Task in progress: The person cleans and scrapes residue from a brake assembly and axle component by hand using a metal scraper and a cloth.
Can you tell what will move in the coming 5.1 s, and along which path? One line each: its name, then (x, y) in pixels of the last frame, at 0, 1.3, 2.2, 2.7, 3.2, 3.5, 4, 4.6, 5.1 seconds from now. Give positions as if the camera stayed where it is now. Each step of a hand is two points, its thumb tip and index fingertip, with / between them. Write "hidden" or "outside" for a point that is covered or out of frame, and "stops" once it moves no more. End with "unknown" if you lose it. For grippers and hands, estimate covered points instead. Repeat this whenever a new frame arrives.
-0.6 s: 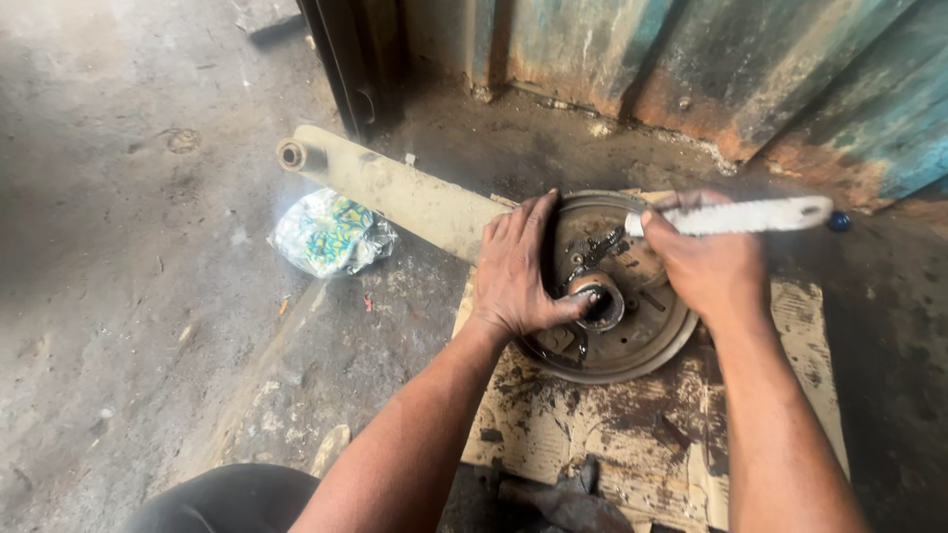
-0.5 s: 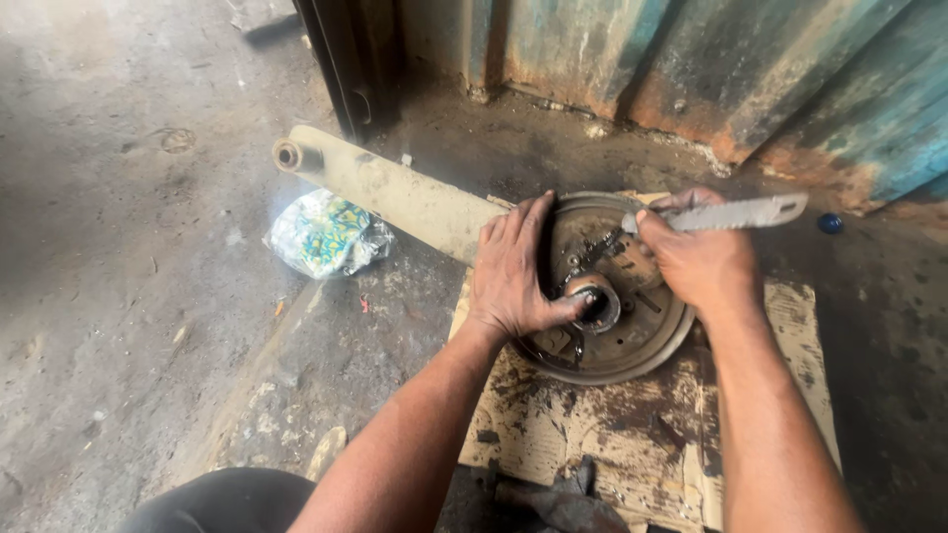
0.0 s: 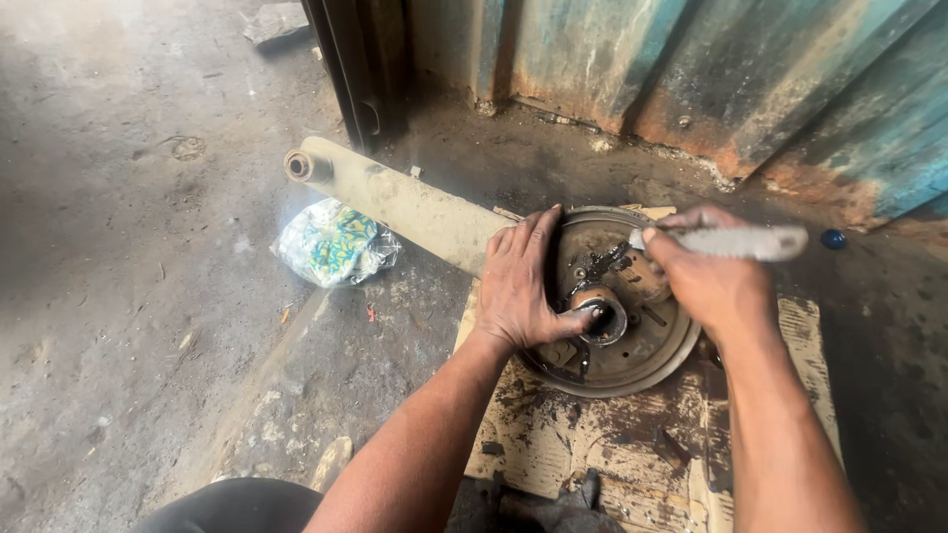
flat metal scraper blade: (720, 241) (754, 231) (746, 177) (729, 214) (751, 233) (681, 280) (631, 249) (630, 241) (782, 226)
right hand: (644, 238)/(663, 238) (709, 216)/(712, 224) (676, 196)/(683, 223) (664, 216)/(669, 227) (717, 234)/(721, 229) (676, 271)/(688, 238) (599, 267)/(643, 238) (600, 258)/(634, 232) (746, 230)/(765, 224)

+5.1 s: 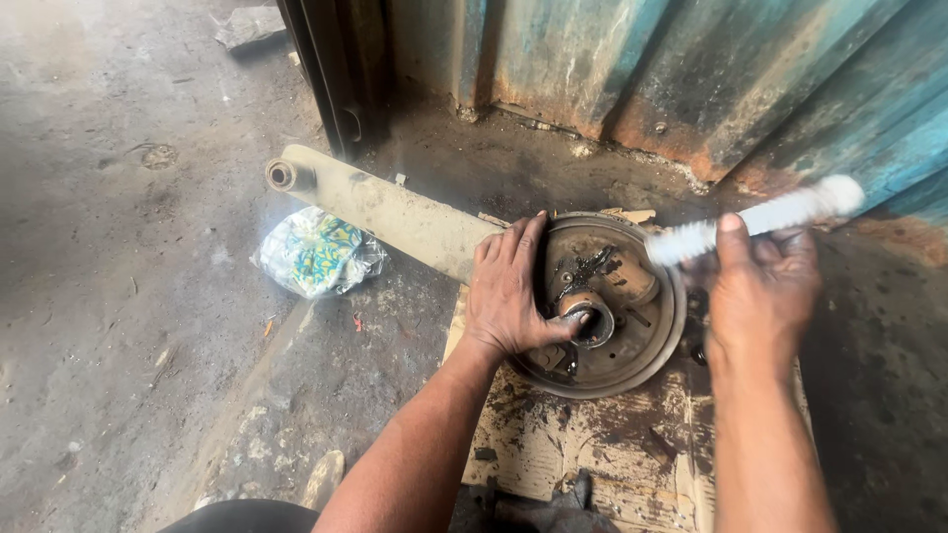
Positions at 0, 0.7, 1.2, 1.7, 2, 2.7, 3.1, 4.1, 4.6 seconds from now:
flat metal scraper blade: (755, 221) (694, 246) (740, 219) (722, 219) (690, 227) (673, 226) (727, 209) (754, 222) (731, 258)
right hand: (722, 225)/(740, 219) (664, 229)/(653, 232) (698, 204)/(684, 218) (688, 214)/(677, 239) (701, 208)/(683, 224) (688, 204)/(674, 213) (696, 203)/(676, 230) (685, 218)/(670, 231) (708, 244)/(707, 252)

